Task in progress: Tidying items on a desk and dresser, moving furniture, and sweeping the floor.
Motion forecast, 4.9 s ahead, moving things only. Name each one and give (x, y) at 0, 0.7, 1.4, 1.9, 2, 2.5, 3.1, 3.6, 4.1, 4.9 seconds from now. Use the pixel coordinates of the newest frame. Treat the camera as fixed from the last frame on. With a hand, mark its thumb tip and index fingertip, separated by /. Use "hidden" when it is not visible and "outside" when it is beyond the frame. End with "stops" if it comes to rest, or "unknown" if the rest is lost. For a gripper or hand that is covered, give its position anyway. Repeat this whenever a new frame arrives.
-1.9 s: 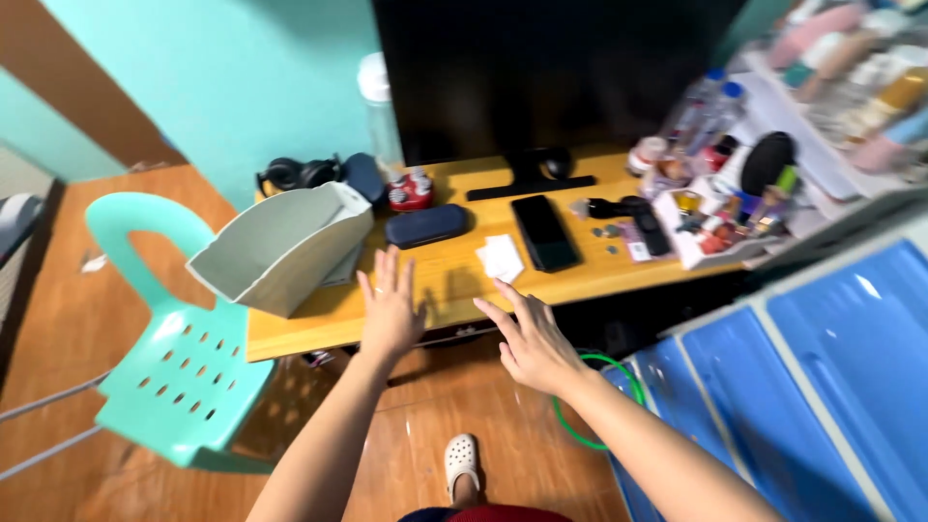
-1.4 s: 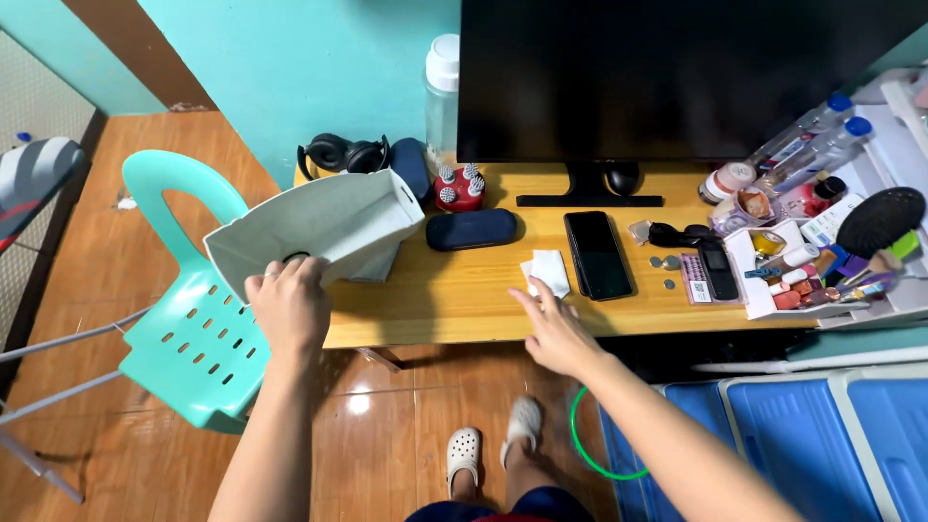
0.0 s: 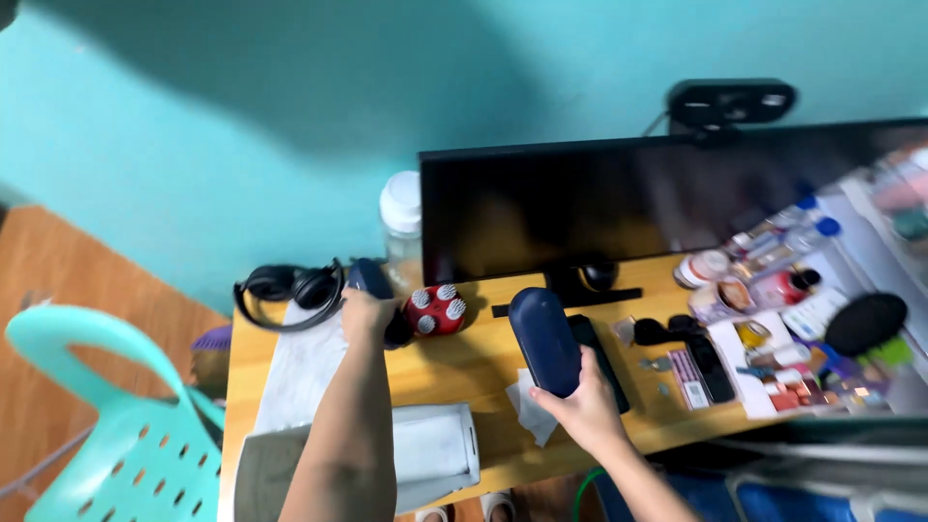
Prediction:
navy glasses case: (545, 341) (852, 400) hidden hidden hidden hidden hidden hidden hidden hidden
navy glasses case: (373, 290) (716, 353) hidden hidden hidden hidden outside stops
red handheld massager: (434, 309) (434, 309) (434, 309) (434, 309) (434, 309) (434, 309) (434, 309) (434, 309) (434, 309) (405, 338)
black headphones: (290, 293) (290, 293) (290, 293) (290, 293) (290, 293) (290, 293) (290, 293) (290, 293) (290, 293) (250, 302)
left hand: (401, 299)/(350, 293) (784, 410)/(723, 370) unknown
right hand: (532, 391)/(571, 345) outside/(904, 450) unknown

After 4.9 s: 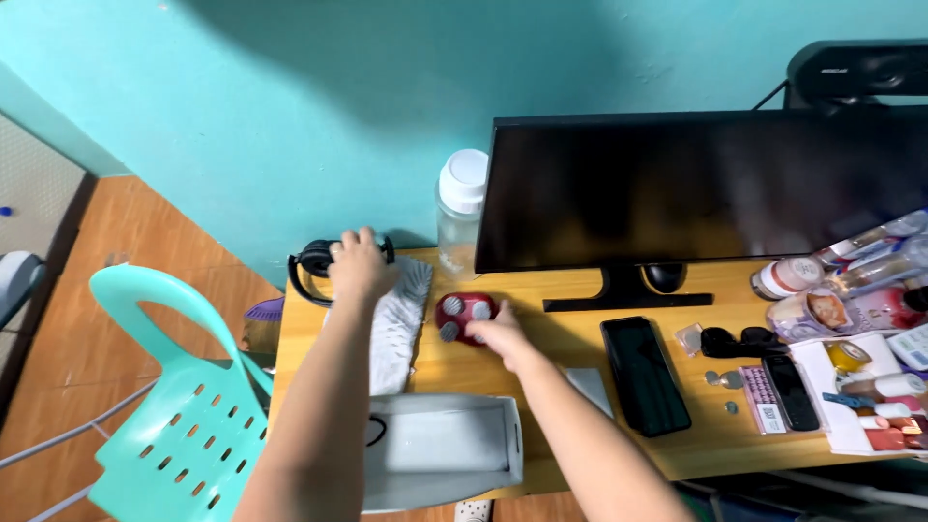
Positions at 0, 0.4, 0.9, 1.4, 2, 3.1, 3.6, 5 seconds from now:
red handheld massager: (465, 316) (527, 322) (655, 404) (505, 431) (584, 442) hidden hidden hidden
black headphones: (322, 265) (335, 269) (518, 388) (451, 474) (525, 501) hidden hidden hidden
left hand: (399, 259)/(368, 236) (388, 289)/(377, 255) (523, 417)/(492, 354) (484, 467)/(411, 440) (557, 491)/(479, 452) unknown
right hand: (468, 326)/(486, 307) (542, 328)/(531, 312) (721, 401)/(664, 375) (505, 464)/(503, 414) (608, 467)/(611, 413) unknown

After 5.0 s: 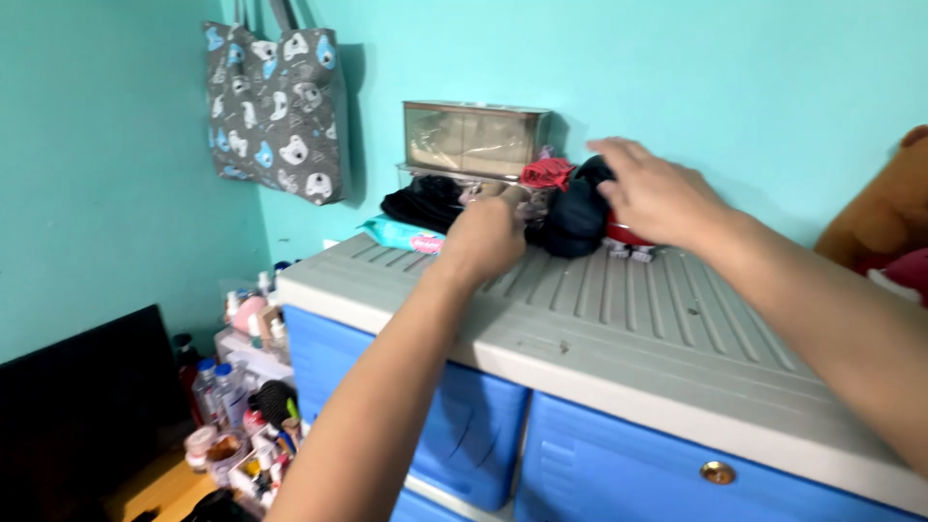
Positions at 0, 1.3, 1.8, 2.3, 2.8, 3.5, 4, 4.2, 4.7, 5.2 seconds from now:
right hand: (610, 182)/(601, 137) outside unknown

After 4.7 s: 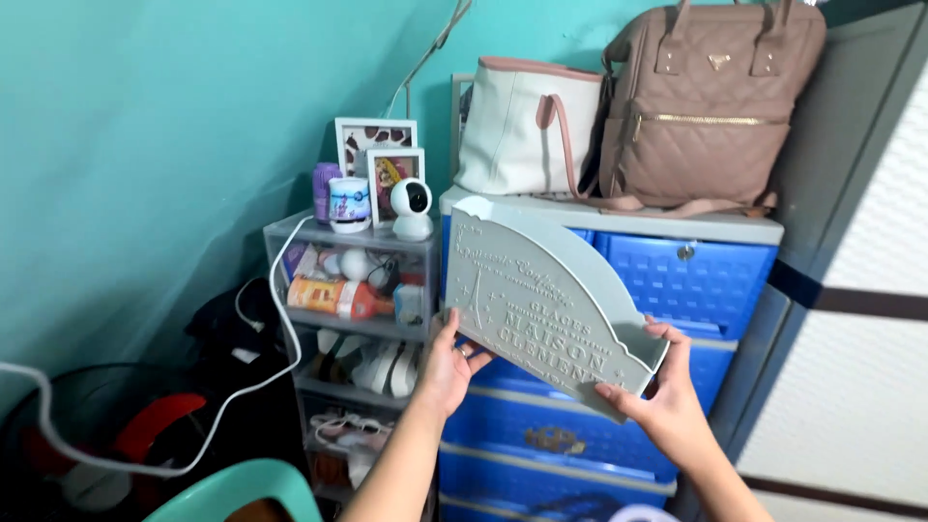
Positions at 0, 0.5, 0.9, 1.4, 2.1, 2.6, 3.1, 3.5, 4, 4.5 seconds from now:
gray plastic file holder: (539, 307) (520, 170) (521, 161) (512, 158) (534, 162) hidden hidden hidden hidden hidden
left hand: (451, 308)/(468, 302) (485, 181)/(451, 175) (498, 179)/(462, 153) (494, 153)/(458, 160) (566, 237)/(532, 195) (693, 470)/(684, 405) outside outside outside outside
right hand: (601, 387)/(648, 329) (586, 196)/(593, 161) (582, 178)/(589, 161) (560, 174)/(582, 170) (595, 240)/(619, 200) outside/(835, 515) outside outside outside outside

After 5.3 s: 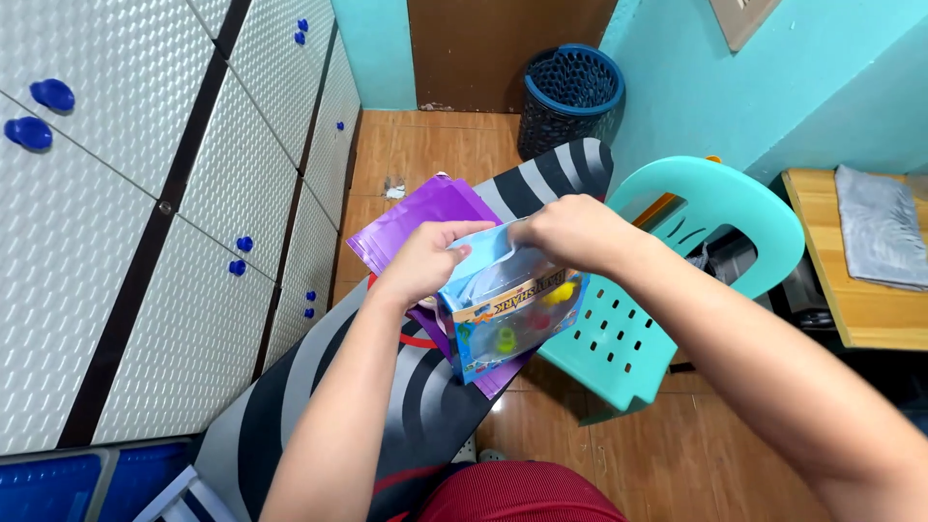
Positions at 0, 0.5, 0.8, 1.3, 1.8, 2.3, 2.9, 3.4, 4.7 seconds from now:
blue Baby Shark toy box: (515, 304) (540, 298) (524, 298) (516, 306) (515, 314) (677, 344) outside hidden hidden
left hand: (473, 247)/(494, 228) (512, 244)/(535, 224) (483, 250)/(509, 235) (472, 279)/(450, 250) (420, 296)/(439, 304) (616, 259)/(613, 221) outside outside unknown
right hand: (538, 270)/(523, 247) (530, 288)/(509, 284) (608, 254)/(606, 202) (583, 266)/(572, 242) (593, 289)/(588, 266) (764, 302)/(763, 280) outside outside unknown

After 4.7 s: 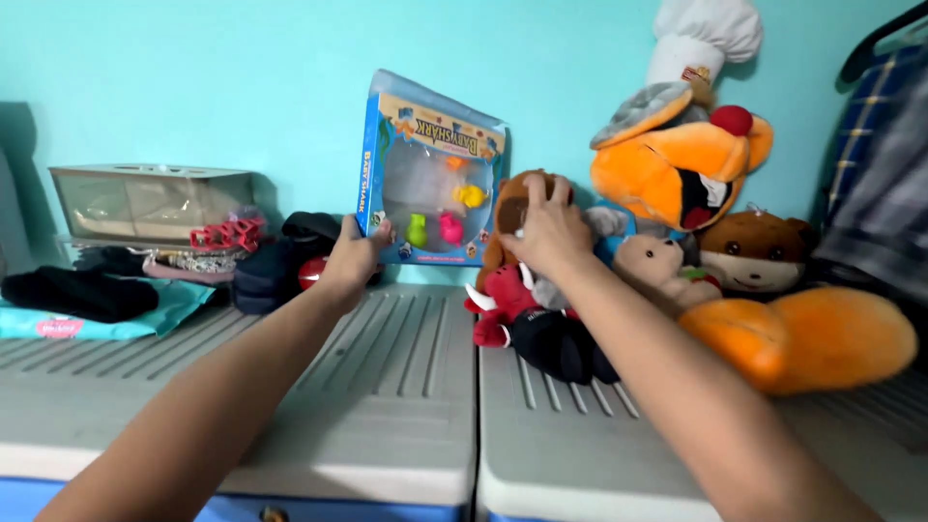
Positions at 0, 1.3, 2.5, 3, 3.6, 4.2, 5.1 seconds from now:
blue Baby Shark toy box: (432, 174) (474, 201) hidden hidden hidden hidden hidden
left hand: (388, 222)/(381, 224) (436, 249)/(425, 243) unknown
right hand: (499, 238)/(530, 177) (533, 230)/(545, 182) unknown

